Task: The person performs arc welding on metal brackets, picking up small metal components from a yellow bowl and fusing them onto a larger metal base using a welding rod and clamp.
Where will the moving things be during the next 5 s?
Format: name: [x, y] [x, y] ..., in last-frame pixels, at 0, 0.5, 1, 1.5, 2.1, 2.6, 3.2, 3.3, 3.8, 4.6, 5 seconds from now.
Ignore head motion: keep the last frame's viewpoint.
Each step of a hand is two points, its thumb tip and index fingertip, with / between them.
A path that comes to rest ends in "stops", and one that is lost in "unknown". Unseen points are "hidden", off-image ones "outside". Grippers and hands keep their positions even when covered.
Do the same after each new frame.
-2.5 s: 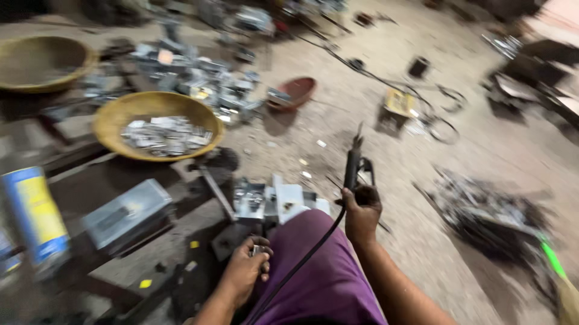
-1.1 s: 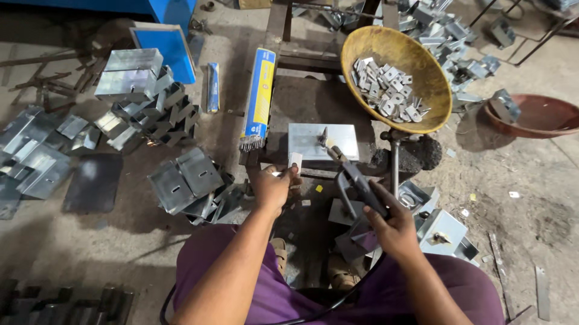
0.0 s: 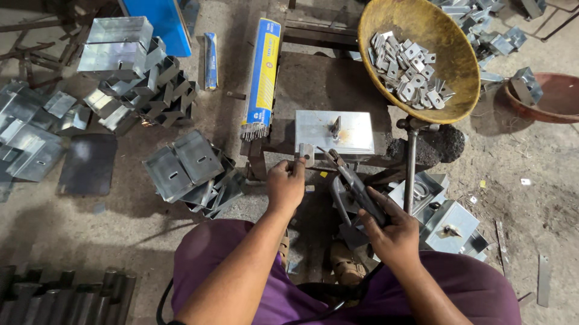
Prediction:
black welding electrode holder: [356, 186] [355, 185] [356, 189] [356, 190] [353, 189] [353, 187] [388, 170] [393, 166] [402, 164] [389, 164] [382, 154]
small metal tab with hole: [306, 153] [306, 153] hidden hidden hidden hidden [304, 155] [304, 152] [307, 163] [352, 109] [357, 109]
short welding rod stub: [324, 152] [322, 149] hidden hidden hidden hidden [366, 108] [375, 108] [392, 113] [367, 118] hidden
left hand: [303, 158]/[299, 174] [303, 159]/[300, 175] [306, 160]/[296, 162] [305, 161]/[301, 170] [303, 159]/[296, 164] [302, 159]/[298, 168] [299, 158]/[300, 172] [298, 154]/[300, 167] [325, 127]/[340, 120] [321, 118]/[307, 118] [301, 166]/[306, 155]
right hand: [362, 212]/[371, 190] [360, 209]/[368, 187] [358, 209]/[367, 188] [358, 210]/[364, 187] [358, 211]/[364, 188] [358, 209]/[364, 185] [398, 194]/[400, 169] [402, 191]/[399, 168] [411, 187]/[407, 164] [390, 183]/[398, 167] [384, 168]/[390, 155]

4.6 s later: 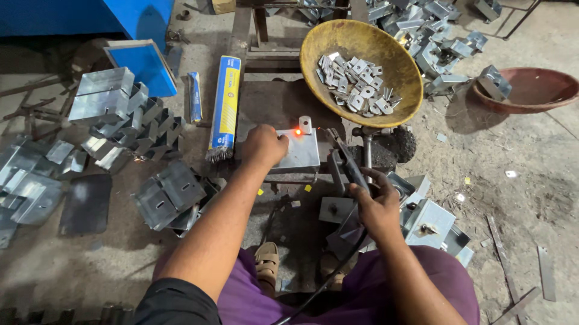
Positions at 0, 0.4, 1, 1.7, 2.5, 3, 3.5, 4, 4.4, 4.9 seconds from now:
black welding electrode holder: [353, 169] [347, 161] [346, 160] [345, 160] [345, 164] [364, 154] [362, 156] [360, 165] [318, 230] [328, 218]
long welding rod: hidden hidden hidden hidden hidden hidden hidden [203, 212] outside [217, 209]
short welding rod stub: [325, 131] hidden hidden hidden hidden [351, 100] [333, 107] [339, 111] [281, 232] hidden
left hand: [286, 137]/[275, 139] [273, 182]/[277, 172] [273, 184]/[274, 178] [268, 179]/[270, 175] [231, 164]/[225, 169] [226, 159]/[219, 165] [218, 165]/[214, 170] [203, 267]/[193, 270] [48, 282]/[55, 270] [210, 234]/[205, 239]
right hand: [355, 187]/[362, 171] [349, 174]/[356, 161] [349, 171]/[351, 160] [350, 173]/[352, 161] [348, 174]/[352, 162] [368, 178]/[364, 154] [382, 168]/[364, 170] [378, 182]/[356, 176] [329, 252]/[320, 205] [333, 235]/[340, 199]

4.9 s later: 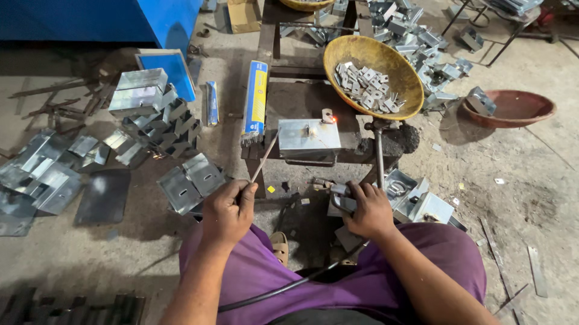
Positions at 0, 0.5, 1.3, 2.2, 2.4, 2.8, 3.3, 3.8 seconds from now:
black welding electrode holder: [342, 197] [358, 182] [359, 194] [369, 182] [377, 186] [430, 183] [431, 182] [401, 201]
long welding rod: [261, 164] [286, 177] [309, 201] [308, 171] [320, 166] [398, 118] [386, 133] [344, 154]
left hand: [254, 184]/[248, 189] [274, 193]/[270, 192] [307, 206]/[298, 208] [283, 182]/[267, 189] [292, 175]/[274, 180] [269, 156]/[273, 157] [286, 159]/[284, 156] [280, 156]/[278, 157]
right hand: [346, 213]/[354, 180] [358, 202]/[360, 172] [352, 204]/[358, 185] [368, 202]/[360, 183] [378, 198]/[367, 186] [437, 175]/[429, 174] [414, 188]/[428, 181] [378, 217]/[400, 198]

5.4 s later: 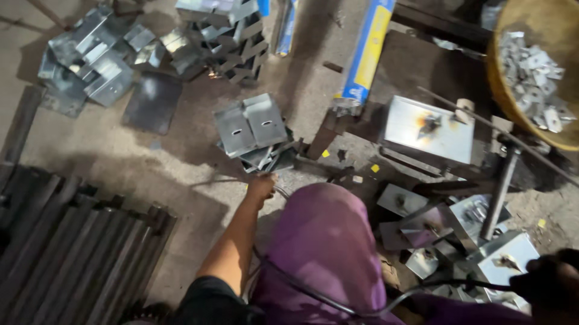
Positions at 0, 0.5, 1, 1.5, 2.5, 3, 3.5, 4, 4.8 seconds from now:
black welding electrode holder: [554, 274] hidden hidden hidden outside outside outside outside outside
small metal tab with hole: hidden hidden hidden hidden hidden [367, 84] [399, 136] [406, 141] [409, 141]
long welding rod: [502, 134] hidden hidden hidden outside outside outside outside outside
left hand: [276, 174]/[276, 178] [282, 207]/[281, 203] [287, 196]/[285, 189] [288, 186]/[287, 186] [293, 168]/[290, 169] [358, 93]/[358, 93] [392, 138]/[393, 139] [400, 144]/[398, 147] [405, 143]/[399, 147]

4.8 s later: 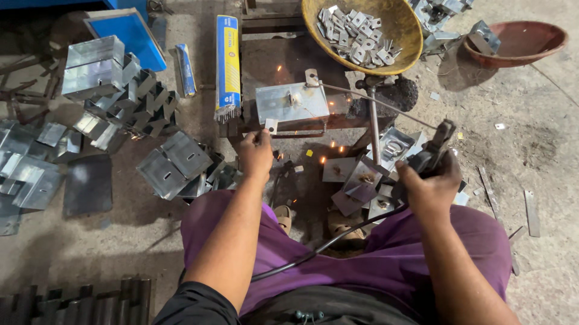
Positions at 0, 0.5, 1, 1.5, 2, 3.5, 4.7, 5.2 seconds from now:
black welding electrode holder: [425, 161] [430, 169] [408, 164] [422, 163] [416, 161] [418, 179] [394, 185] [395, 183]
small metal tab with hole: [271, 126] [270, 125] [270, 124] [270, 123] [266, 123] [257, 131] [256, 129] hidden
long welding rod: [380, 103] [386, 105] [366, 106] [375, 107] [374, 108] [355, 123] [333, 137] [340, 137]
right hand: [402, 164]/[424, 157] [424, 155]/[427, 155] [380, 172]/[407, 157] [392, 171]/[418, 159] [390, 168]/[413, 157] [389, 195]/[424, 165] [370, 200]/[394, 168] [370, 195]/[392, 164]

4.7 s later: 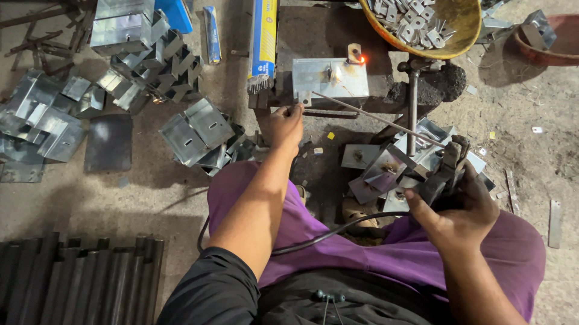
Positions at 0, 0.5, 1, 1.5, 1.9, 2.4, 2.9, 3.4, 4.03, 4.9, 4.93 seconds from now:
black welding electrode holder: [441, 179] [442, 177] [452, 168] [455, 160] [460, 163] [451, 163] [450, 162] [473, 162] [276, 217] [237, 198] [236, 198]
small metal tab with hole: [305, 98] hidden hidden hidden [307, 95] [306, 94] [305, 93] [304, 92] [273, 101] hidden hidden
long welding rod: [380, 118] [386, 119] [398, 113] [411, 107] [394, 105] [393, 109] [399, 111] [417, 85] [256, 143] [227, 142] [225, 143]
left hand: [301, 104]/[302, 114] [300, 104]/[301, 114] [296, 103]/[296, 105] [299, 103]/[300, 111] [300, 101]/[300, 110] [300, 105]/[286, 98] [302, 98]/[293, 94] [306, 98]/[306, 106] [353, 140]/[348, 139] [341, 165]/[342, 162] [342, 165]/[343, 161]
right hand: [412, 191]/[444, 160] [411, 186]/[441, 156] [427, 173]/[443, 167] [438, 167]/[448, 154] [435, 169]/[452, 160] [425, 171]/[443, 161] [421, 172]/[441, 165] [444, 172]/[469, 158] [278, 242]/[278, 198] [240, 216]/[233, 186] [239, 216]/[231, 186]

